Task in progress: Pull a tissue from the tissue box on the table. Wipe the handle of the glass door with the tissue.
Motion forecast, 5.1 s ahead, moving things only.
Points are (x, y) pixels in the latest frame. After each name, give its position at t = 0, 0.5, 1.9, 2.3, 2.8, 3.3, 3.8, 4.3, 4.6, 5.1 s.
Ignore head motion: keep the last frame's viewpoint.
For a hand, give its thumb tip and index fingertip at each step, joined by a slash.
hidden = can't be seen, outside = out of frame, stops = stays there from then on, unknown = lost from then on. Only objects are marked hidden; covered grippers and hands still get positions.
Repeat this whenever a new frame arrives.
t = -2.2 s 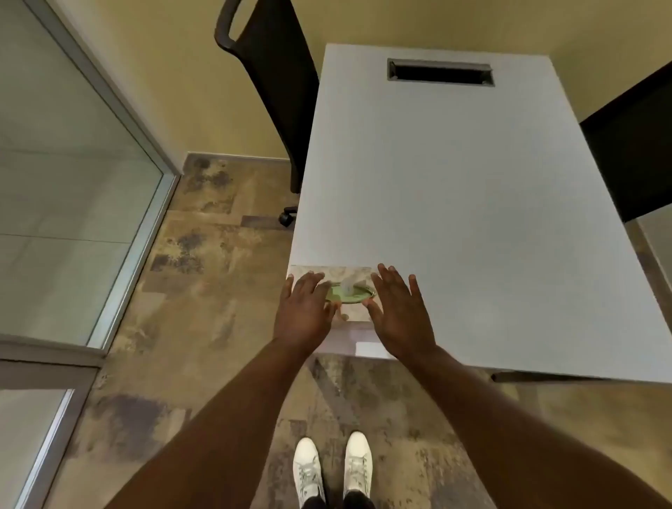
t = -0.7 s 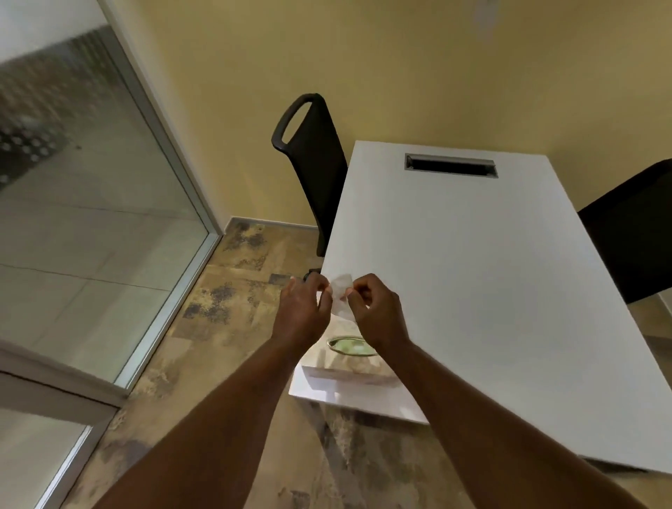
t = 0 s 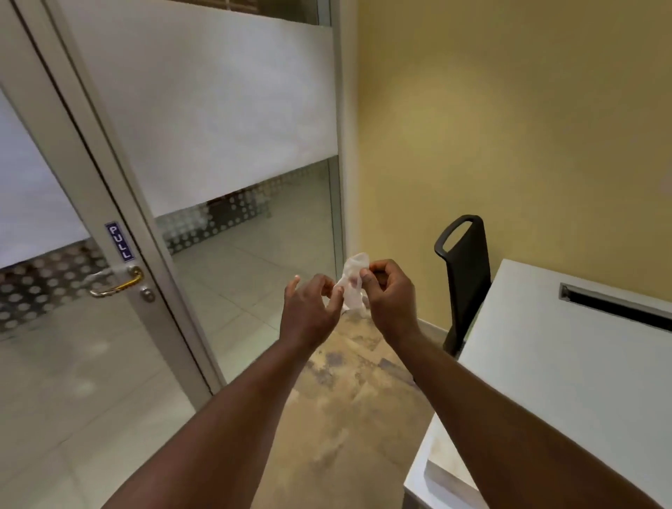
white paper tissue: (353, 281) (209, 239) (119, 210) (135, 229) (128, 262) (130, 270) (133, 273) (131, 279) (132, 283) (131, 289)
left hand: (339, 284)/(334, 290) (180, 235)/(181, 235) (65, 232)/(55, 208) (66, 231)/(48, 206) stops
right hand: (365, 271)/(366, 274) (234, 226)/(227, 217) (133, 197)/(126, 201) (143, 220)/(139, 227) (133, 261)/(125, 264) (131, 271)/(132, 272) (128, 266)/(131, 272) (130, 269)/(131, 270) (130, 274)/(134, 276) (136, 280)/(137, 280)

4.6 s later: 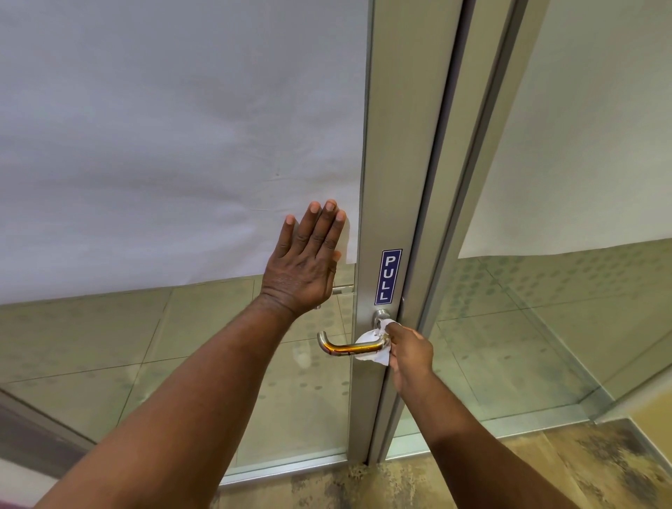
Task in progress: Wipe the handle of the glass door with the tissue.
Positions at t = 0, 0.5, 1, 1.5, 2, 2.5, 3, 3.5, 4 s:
white paper tissue: (375, 343) (371, 354) (370, 363) (363, 351) (345, 347) (323, 340) (335, 319) (356, 339) (327, 340)
right hand: (380, 329)/(381, 330) (384, 345)/(383, 340) (376, 353)/(382, 346) (372, 353)/(368, 330) (354, 358)/(351, 344) (322, 349)/(326, 344) (338, 319)/(336, 316) (352, 343)/(345, 330) (331, 359)/(322, 346)

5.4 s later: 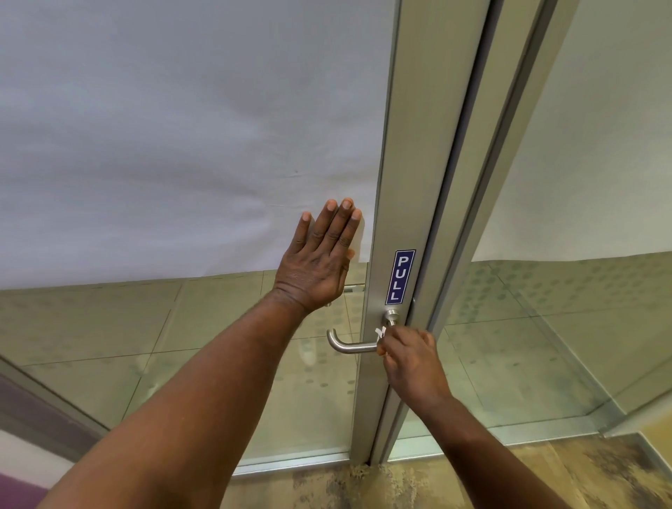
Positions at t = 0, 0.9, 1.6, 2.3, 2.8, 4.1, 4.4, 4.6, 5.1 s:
white paper tissue: (381, 334) (394, 327) (402, 331) (393, 332) (391, 345) (317, 338) (329, 362) (352, 370) (414, 346)
right hand: (385, 363)/(379, 353) (397, 325)/(396, 319) (409, 321)/(401, 325) (400, 339)/(392, 330) (393, 351)/(392, 343) (316, 349)/(313, 335) (331, 361)/(324, 354) (352, 369)/(347, 360) (412, 344)/(417, 342)

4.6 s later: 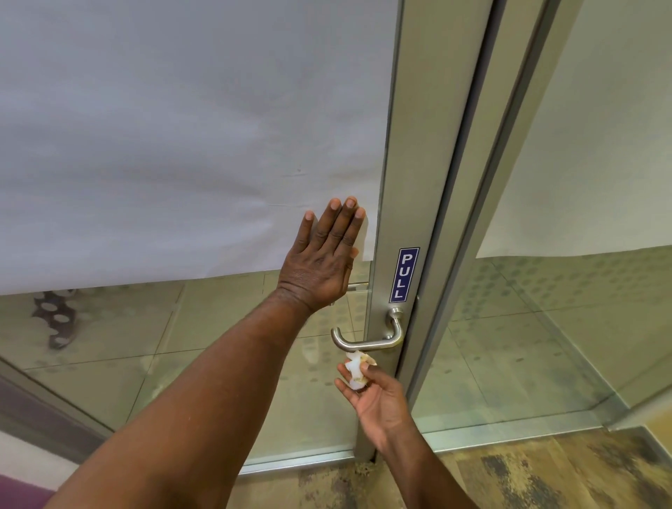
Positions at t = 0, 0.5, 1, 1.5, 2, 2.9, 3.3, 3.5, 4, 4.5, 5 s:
white paper tissue: (358, 369) (420, 344) (399, 310) (398, 321) (399, 334) (387, 339) (396, 328) (401, 329) (410, 341) (398, 321) (381, 342)
right hand: (357, 368)/(352, 359) (418, 342)/(422, 340) (395, 320)/(400, 309) (407, 326)/(401, 319) (404, 343)/(397, 332) (389, 348)/(387, 342) (395, 334)/(393, 330) (403, 335)/(401, 324) (415, 338)/(406, 331) (399, 331)/(397, 320) (377, 353)/(376, 335)

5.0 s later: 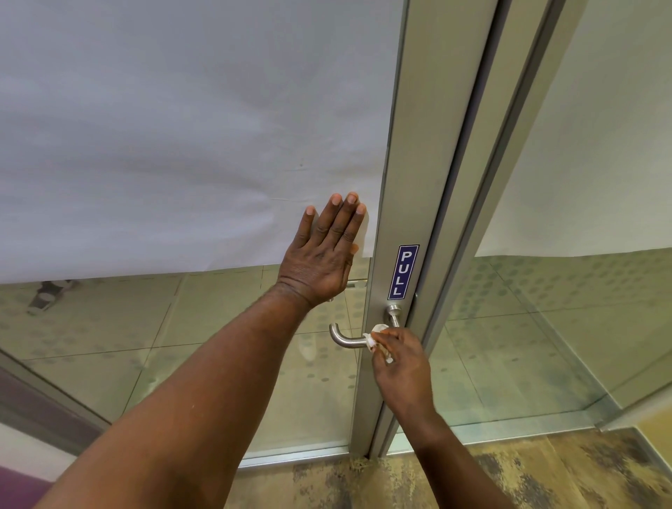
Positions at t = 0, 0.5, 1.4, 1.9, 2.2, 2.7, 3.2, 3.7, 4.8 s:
white paper tissue: (378, 339) (339, 334) (385, 307) (401, 312) (403, 326) (383, 331) (383, 326) (390, 347) (320, 366)
left hand: (351, 243)/(353, 200) (351, 242)/(353, 201) (351, 242)/(354, 201) (351, 242)/(353, 201) (351, 242)/(354, 202) (351, 243)/(355, 202) (350, 242)/(353, 201) (350, 242)/(352, 201) (316, 378)/(314, 355)
right hand: (374, 350)/(373, 332) (335, 332)/(335, 324) (380, 328)/(380, 314) (402, 317)/(404, 305) (406, 325)/(406, 314) (390, 338)/(387, 327) (384, 340)/(381, 326) (393, 352)/(397, 339) (319, 370)/(325, 358)

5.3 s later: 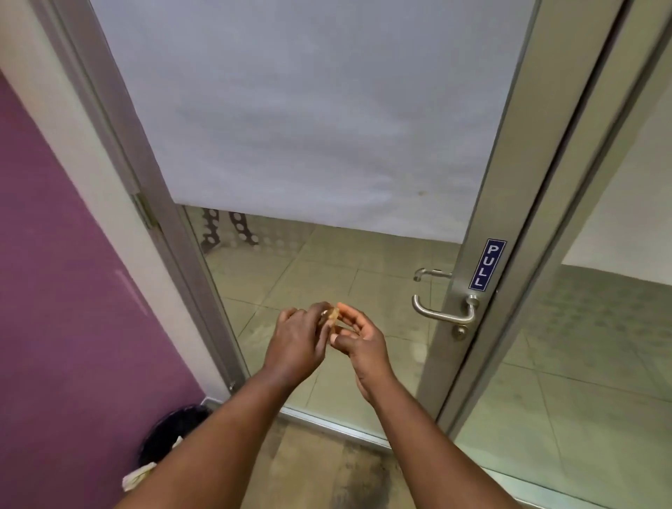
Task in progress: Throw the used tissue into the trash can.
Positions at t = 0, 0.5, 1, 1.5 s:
white paper tissue: (332, 317) (214, 344) (146, 382) (136, 404)
left hand: (328, 322)/(327, 307) (200, 336)/(208, 333) (107, 397)/(104, 375) (110, 420)/(98, 402)
right hand: (330, 342)/(336, 309) (218, 340)/(216, 336) (152, 378)/(148, 374) (158, 394)/(149, 392)

